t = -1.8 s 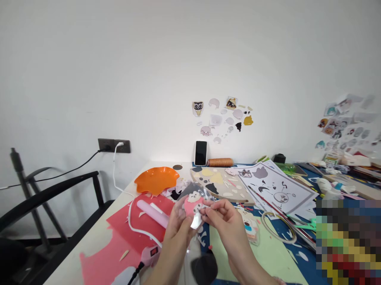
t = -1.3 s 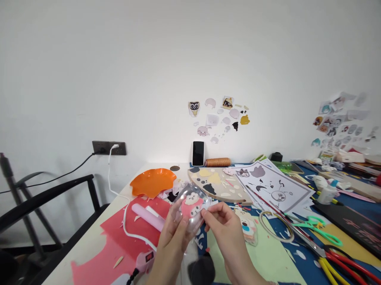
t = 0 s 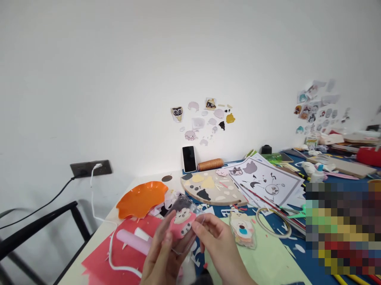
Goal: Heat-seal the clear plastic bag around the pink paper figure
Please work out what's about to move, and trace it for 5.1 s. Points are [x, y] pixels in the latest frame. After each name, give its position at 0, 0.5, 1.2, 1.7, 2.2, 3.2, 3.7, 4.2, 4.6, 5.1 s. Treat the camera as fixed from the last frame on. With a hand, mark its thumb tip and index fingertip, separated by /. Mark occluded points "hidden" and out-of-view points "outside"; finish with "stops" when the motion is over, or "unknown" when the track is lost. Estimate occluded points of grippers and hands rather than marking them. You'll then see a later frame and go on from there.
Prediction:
clear plastic bag with pink paper figure: [182, 222] [187, 225] [183, 236] [181, 238] [182, 250] [107, 282] outside outside [83, 250] [148, 209]
pink heat sealer with white cord: [136, 243] [136, 243] [136, 243] [136, 243] [136, 243] [153, 258] [138, 248] [144, 242] [151, 233] [176, 220]
left hand: [171, 229]/[169, 213] [173, 228]/[173, 222] [173, 229]/[171, 229] [173, 224]/[173, 229] [183, 231]/[184, 228] [110, 260]/[122, 267] outside outside [76, 231]/[96, 226] [144, 196]/[148, 198]
right hand: [191, 221]/[192, 228] [201, 213]/[193, 218] [196, 219]/[187, 220] [191, 227]/[185, 226] [186, 233]/[179, 234] [146, 280]/[159, 250] [139, 270]/[138, 267] unknown

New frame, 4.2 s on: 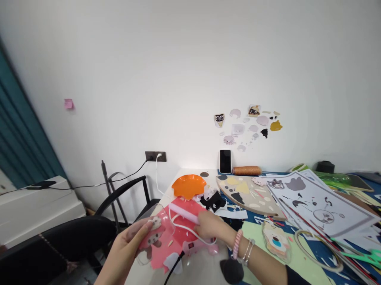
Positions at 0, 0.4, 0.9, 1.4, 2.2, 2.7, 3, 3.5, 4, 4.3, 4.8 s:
clear plastic bag with pink paper figure: [154, 232] [177, 204] [203, 194] [204, 200] [209, 204] [209, 205] [208, 205] [211, 199] [214, 197] [214, 198] [211, 200]
pink heat sealer with white cord: [200, 213] [209, 209] [222, 208] [222, 210] [223, 212] [224, 212] [223, 213] [228, 209] [230, 206] [230, 206] [228, 210]
left hand: [156, 219]/[159, 218] [175, 194]/[179, 194] [201, 184]/[201, 186] [203, 191]/[198, 194] [208, 194]/[203, 197] [208, 195]/[203, 198] [208, 195]/[203, 198] [199, 194]/[207, 187] [210, 198]/[214, 205] [210, 200]/[214, 205] [209, 196]/[207, 208]

